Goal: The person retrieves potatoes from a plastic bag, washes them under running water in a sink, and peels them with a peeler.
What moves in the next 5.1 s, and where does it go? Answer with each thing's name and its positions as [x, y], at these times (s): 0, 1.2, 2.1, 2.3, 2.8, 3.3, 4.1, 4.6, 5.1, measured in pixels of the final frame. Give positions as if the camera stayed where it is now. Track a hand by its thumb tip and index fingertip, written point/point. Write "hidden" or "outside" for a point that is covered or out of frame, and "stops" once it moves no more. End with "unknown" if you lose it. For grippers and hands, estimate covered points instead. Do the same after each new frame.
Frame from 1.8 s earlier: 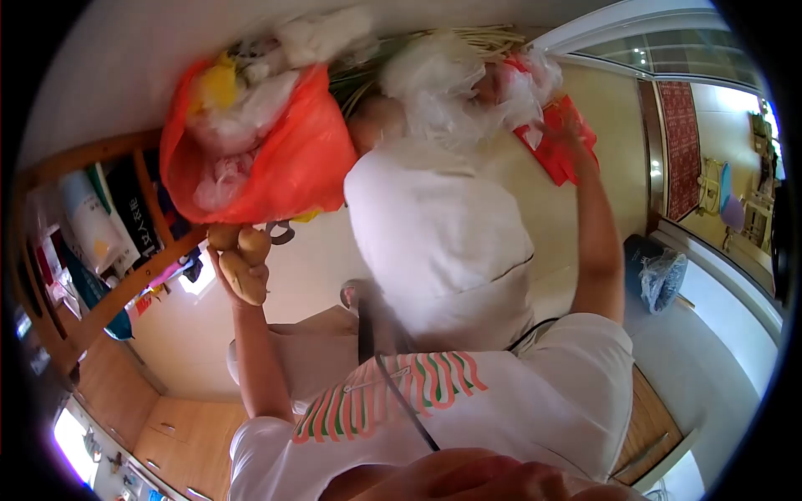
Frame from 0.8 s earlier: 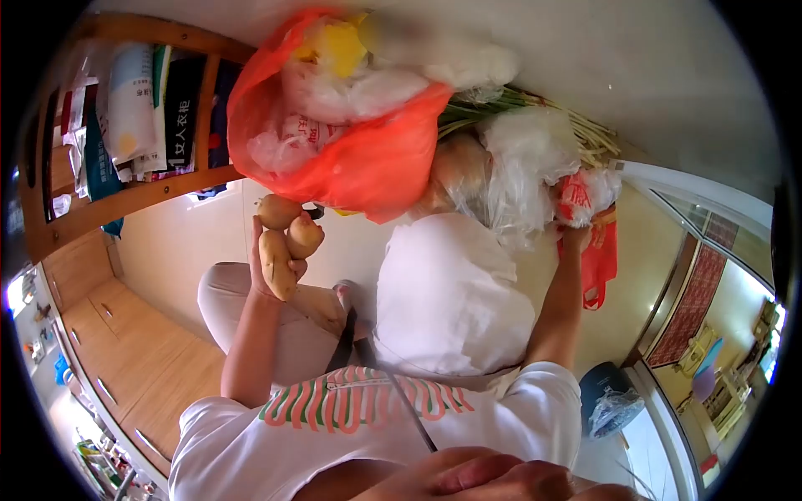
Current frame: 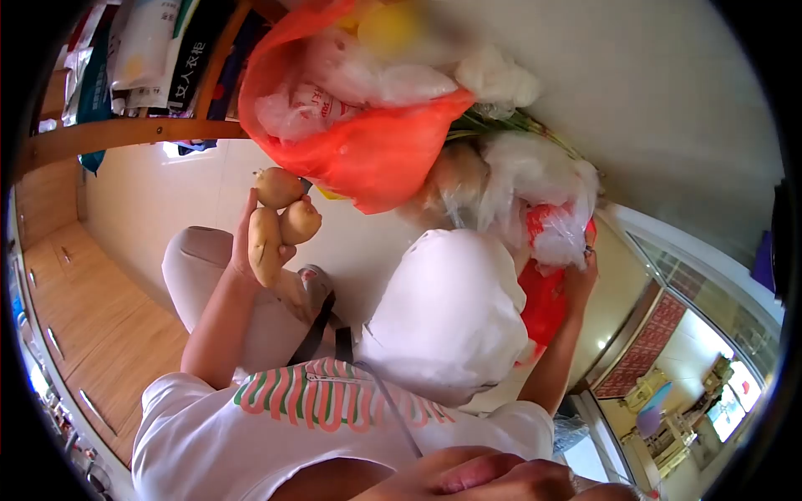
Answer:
round potato with a sprout: [278, 187] [222, 198] hidden hidden hidden hidden hidden hidden hidden
small oval potato: [299, 222] [253, 233] hidden hidden hidden hidden hidden hidden hidden
long potato: [264, 245] [227, 274] hidden hidden hidden hidden hidden hidden hidden
red tote bag: [546, 294] [357, 56] hidden hidden hidden hidden hidden hidden hidden
left hand: [250, 186]/[301, 189] [193, 213]/[244, 193] unknown
right hand: [571, 260]/[581, 248] [339, 102]/[314, 61] unknown

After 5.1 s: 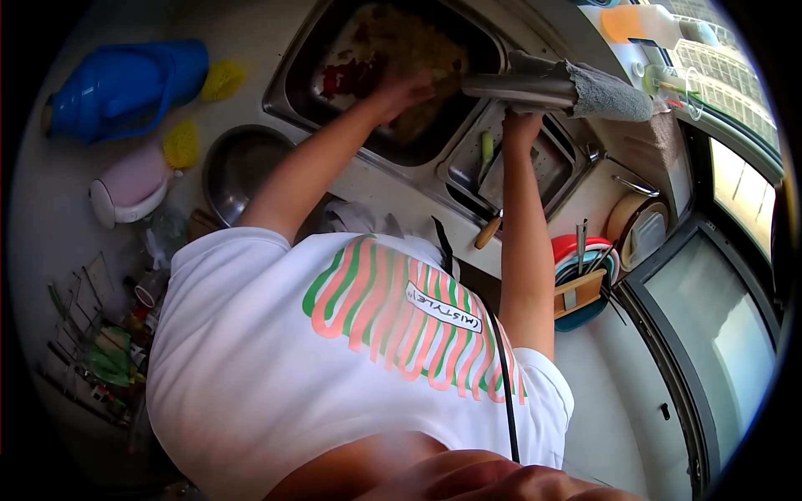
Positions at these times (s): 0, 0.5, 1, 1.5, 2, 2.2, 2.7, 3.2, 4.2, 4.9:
round potato with a sprout: [397, 151] [427, 79] [421, 70] [414, 72] [408, 70] [414, 73] [418, 79] [390, 81] hidden hidden
long potato: hidden hidden hidden hidden hidden hidden hidden hidden [419, 83] [432, 94]
left hand: [426, 77]/[407, 58] [439, 85]/[443, 67] [416, 57]/[424, 56] [414, 60]/[412, 62] [402, 60]/[409, 57] [417, 69]/[428, 69] [407, 61]/[430, 63] [394, 63]/[401, 63] [389, 69]/[372, 60] [426, 58]/[449, 71]
right hand: [517, 100]/[534, 95] [512, 112]/[494, 110] [439, 64]/[419, 57] [428, 71]/[419, 63] [424, 69]/[419, 57] [424, 66]/[424, 62] [512, 118]/[495, 104] [530, 114]/[507, 94] [402, 91]/[421, 91] [524, 98]/[515, 101]

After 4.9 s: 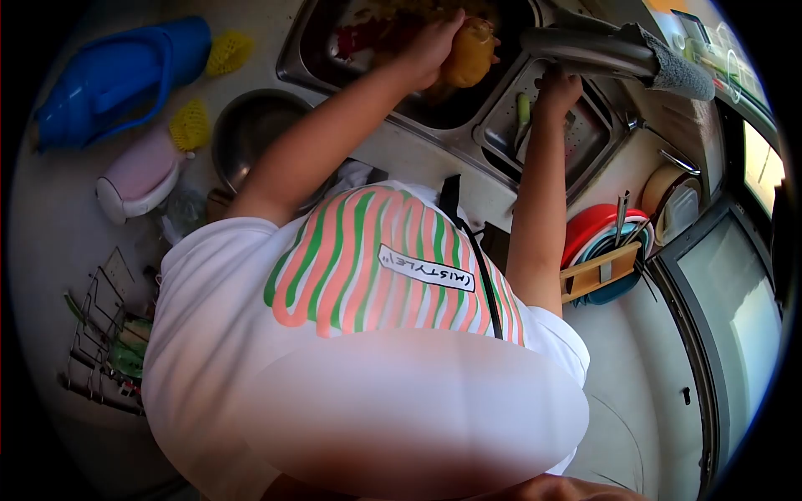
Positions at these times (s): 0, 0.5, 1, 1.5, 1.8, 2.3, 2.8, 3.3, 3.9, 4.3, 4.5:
long potato: [470, 51] [464, 52] [469, 53] [471, 64] [476, 67] [477, 64] [487, 39] [480, 43] [482, 36] [487, 38] [477, 37]
left hand: [462, 12]/[487, 27] [478, 14]/[491, 25] [470, 14]/[493, 33] [493, 42]/[499, 28] [490, 35]/[498, 33] [483, 23]/[489, 15] [481, 7]/[506, 16] outside/[486, 7] outside/[447, 19] [461, 19]/[460, 26] [485, 37]/[477, 29]
right hand: [564, 59]/[554, 62] [564, 65]/[556, 67] [569, 65]/[557, 64] [565, 72]/[560, 67] [502, 65]/[489, 48] [503, 56]/[486, 39] [482, 42]/[484, 23] [492, 46]/[494, 24] [522, 40]/[495, 35] [493, 31]/[490, 20] [510, 25]/[493, 19]

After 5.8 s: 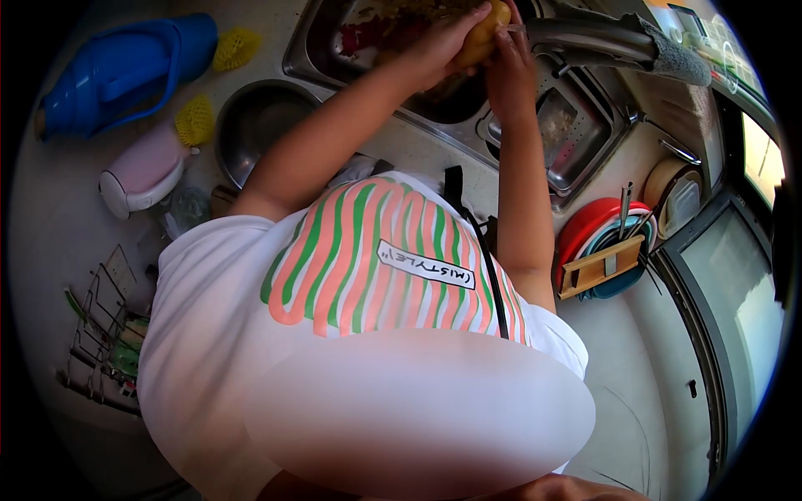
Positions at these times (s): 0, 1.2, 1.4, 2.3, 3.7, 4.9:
long potato: [481, 34] hidden hidden [363, 44] stops
left hand: [473, 0]/[500, 23] [391, 37]/[381, 37] [406, 28]/[393, 20] [467, 12]/[477, 4] [502, 28]/[487, 11] [454, 1]/[470, 18]
right hand: [497, 32]/[502, 6] [441, 39]/[442, 32] [460, 20]/[458, 15] [490, 22]/[474, 8] [507, 22]/[490, 7] [557, 66]/[546, 59]

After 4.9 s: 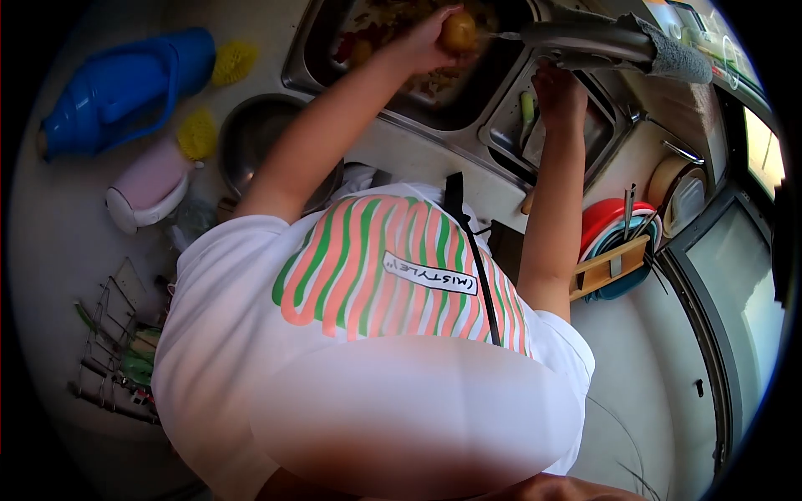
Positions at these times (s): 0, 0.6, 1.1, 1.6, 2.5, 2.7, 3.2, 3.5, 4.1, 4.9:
small oval potato: [459, 33] [423, 37] [393, 42] [427, 72] [392, 105] [387, 100] [381, 103] [351, 96] [377, 98] [368, 100]
green-handled peeler: [526, 110] [526, 110] [536, 114] [552, 120] [482, 112] [470, 91] [403, 60] [472, 34] [444, 23] [445, 25]
left hand: [450, 7]/[467, 23] [375, 53]/[359, 39] [412, 48]/[384, 39] [411, 38]/[444, 62] [367, 73]/[417, 83] [360, 60]/[409, 70] [356, 70]/[402, 79] [315, 64]/[374, 72] [346, 70]/[389, 71] [341, 70]/[383, 71]
right hand: [556, 69]/[545, 62] [481, 95]/[478, 85] [523, 93]/[529, 93] [577, 122]/[578, 114] [482, 89]/[460, 79] [444, 67]/[444, 70] [392, 23]/[389, 28] [453, 26]/[461, 29] [424, 16]/[431, 22] [419, 21]/[418, 21]

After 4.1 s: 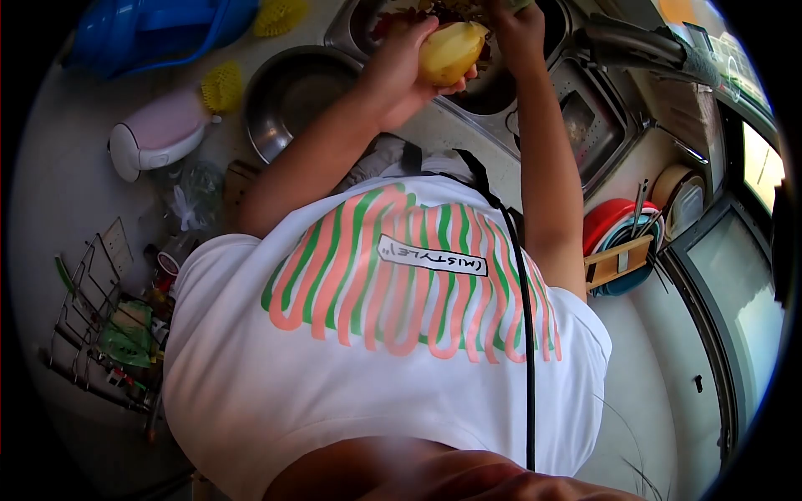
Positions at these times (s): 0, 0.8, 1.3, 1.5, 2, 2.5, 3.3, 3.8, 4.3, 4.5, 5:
small oval potato: [451, 54] [441, 55] [445, 56] [445, 63] [463, 70] [462, 69] [459, 56] [460, 58] [462, 60] [460, 62] [465, 67]
green-handled peeler: [511, 6] [514, 8] [500, 18] [527, 14] [530, 18] [541, 20] [515, 28] [517, 25] [542, 27] [507, 26] [543, 36]
left hand: [430, 20]/[464, 34] [424, 20]/[458, 32] [428, 16]/[460, 30] [429, 23]/[468, 42] [433, 30]/[454, 36] [479, 100]/[461, 42] [473, 84]/[451, 40] stops
right hand: outside/[495, 5] [490, 0]/[483, 2] outside/[483, 7] [504, 3]/[503, 5] [513, 6]/[505, 2] [516, 3]/[509, 11] [515, 6]/[505, 11] [506, 10]/[507, 16] [529, 13]/[511, 9] [507, 14]/[492, 7] [520, 19]/[514, 22]

